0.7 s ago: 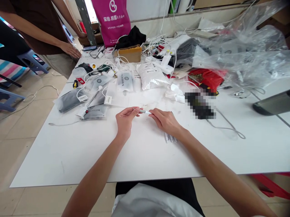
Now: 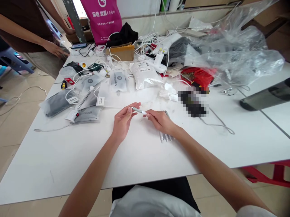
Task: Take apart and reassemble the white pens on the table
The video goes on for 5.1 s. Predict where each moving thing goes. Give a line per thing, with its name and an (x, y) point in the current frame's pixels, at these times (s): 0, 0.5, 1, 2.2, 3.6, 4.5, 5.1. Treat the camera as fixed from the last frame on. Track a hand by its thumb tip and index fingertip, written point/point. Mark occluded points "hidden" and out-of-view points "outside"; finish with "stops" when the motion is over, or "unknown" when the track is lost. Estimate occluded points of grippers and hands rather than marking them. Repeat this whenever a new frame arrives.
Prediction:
grey pen grip section: (137, 110) (135, 113) (135, 110) (136, 112) (126, 109) (127, 107) (133, 110)
left hand: (133, 107)/(137, 103) (134, 109)/(131, 109) (137, 111)/(135, 109) (138, 111)/(137, 113) (128, 105)/(128, 108) (127, 105)/(128, 107) (136, 109)/(137, 109)

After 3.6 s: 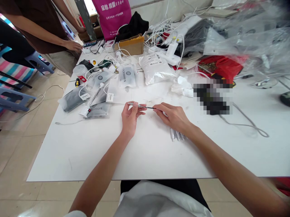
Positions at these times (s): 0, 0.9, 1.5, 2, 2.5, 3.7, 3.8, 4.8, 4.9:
grey pen grip section: (135, 105) (136, 104) (142, 107) (135, 104) stops
thin black ink refill: (149, 108) (150, 107) (153, 109) (148, 107) (145, 107) (142, 108) (142, 108) (158, 119) (158, 120)
left hand: (137, 102)/(137, 105) (136, 101)/(137, 104) (145, 106)/(147, 105) (138, 102)/(139, 103) (138, 103)/(140, 104) (137, 102)/(143, 105) (138, 102)/(144, 105) (143, 104)/(145, 107) (143, 104)/(145, 108)

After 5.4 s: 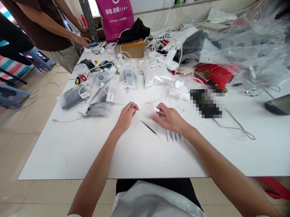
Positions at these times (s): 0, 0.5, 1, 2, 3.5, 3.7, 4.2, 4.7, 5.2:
white pen barrel: (158, 111) (148, 130) (151, 122) (151, 119) stops
grey pen grip section: (133, 107) (134, 122) (130, 112) (129, 112) (130, 115) stops
thin black ink refill: (150, 128) (143, 128) (145, 119) (145, 116) stops
left hand: (136, 109)/(137, 112) (140, 125)/(139, 128) (137, 111)/(141, 109) (137, 110)/(138, 107) (137, 113)/(138, 111) (137, 113)/(138, 111) (136, 113)/(137, 110) stops
right hand: (152, 117)/(156, 114) (150, 131)/(151, 133) (151, 122)/(150, 121) (151, 120)/(150, 118) stops

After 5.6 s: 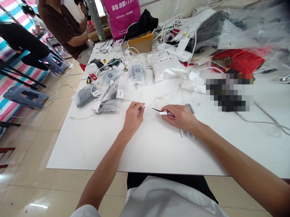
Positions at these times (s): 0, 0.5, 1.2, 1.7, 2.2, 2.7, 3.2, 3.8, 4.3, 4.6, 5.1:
white pen barrel: (164, 113) (164, 113) (164, 113) (164, 113) (168, 108) (168, 110) (167, 117) (168, 119) (170, 120) stops
grey pen grip section: (140, 110) (140, 110) (139, 104) (142, 106) (145, 108) (155, 112) (159, 115) (160, 116) stops
thin black ink refill: (157, 110) (156, 110) (157, 110) (157, 109) (160, 104) (164, 105) (171, 111) (172, 112) (175, 112) stops
left hand: (145, 107)/(147, 105) (146, 106)/(147, 105) (146, 104)/(146, 102) (144, 103)/(142, 101) (151, 108)/(150, 106) (159, 115)/(158, 110) (162, 119)/(159, 113) (162, 119)/(161, 113) (160, 117)/(158, 112) stops
right hand: (165, 114)/(163, 113) (165, 114)/(163, 113) (165, 114)/(163, 113) (165, 113)/(163, 112) (166, 110)/(164, 108) (162, 114)/(163, 112) (161, 120)/(159, 115) stops

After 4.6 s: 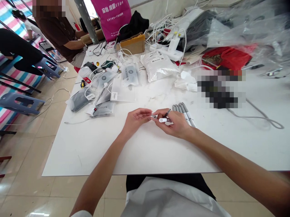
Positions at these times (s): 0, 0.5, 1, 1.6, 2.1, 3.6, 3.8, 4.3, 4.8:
white pen barrel: (164, 120) (165, 121) (165, 121) (165, 121) (162, 112) (164, 111) (172, 96) (161, 94) (165, 97)
grey pen grip section: (155, 117) (156, 118) (156, 117) (156, 117) (150, 113) (143, 118) (143, 118) stops
thin black ink refill: (168, 112) (169, 113) (170, 113) (170, 112) (165, 105) (150, 114) (144, 107) (140, 104) (142, 108)
left hand: (153, 118)/(152, 112) (153, 118)/(151, 112) (153, 118)/(151, 113) (153, 119)/(152, 113) (154, 117)/(153, 114) (151, 116)/(155, 113) (146, 110)/(149, 111) (141, 106)/(145, 108) (146, 109)/(151, 107)
right hand: (155, 120)/(154, 115) (155, 121)/(153, 116) (155, 120)/(153, 115) (155, 120)/(154, 115) (156, 115)/(153, 107) (157, 112)/(157, 104) (166, 99)/(169, 99) (165, 98)/(163, 94) (166, 95)/(168, 94)

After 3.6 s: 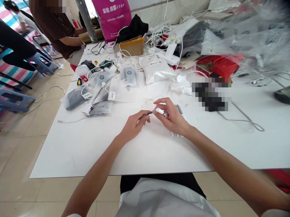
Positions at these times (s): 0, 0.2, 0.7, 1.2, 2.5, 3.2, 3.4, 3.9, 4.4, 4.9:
white pen barrel: (160, 112) (168, 97) (158, 95) (162, 99) (160, 109) (164, 118) (162, 120) (164, 120) (164, 120) (160, 115)
grey pen grip section: (140, 118) (140, 118) (139, 119) (139, 120) (138, 121) (140, 120) (141, 122) (139, 120) (140, 121) (133, 116)
thin black ink refill: (147, 115) (142, 107) (138, 105) (140, 109) (140, 111) stops
left hand: (148, 116)/(152, 114) (143, 110)/(146, 111) (139, 106)/(143, 108) (143, 109)/(148, 108) (147, 114)/(147, 109) (146, 116)/(146, 111) (148, 118)/(148, 112) (146, 113)/(147, 108) stops
right hand: (154, 112)/(155, 105) (163, 100)/(166, 101) (162, 99)/(160, 95) (163, 96)/(165, 96) (150, 114)/(151, 112) (154, 116)/(150, 114) (154, 118)/(148, 117) (155, 117)/(150, 116) (154, 117)/(149, 115) (155, 113)/(149, 112)

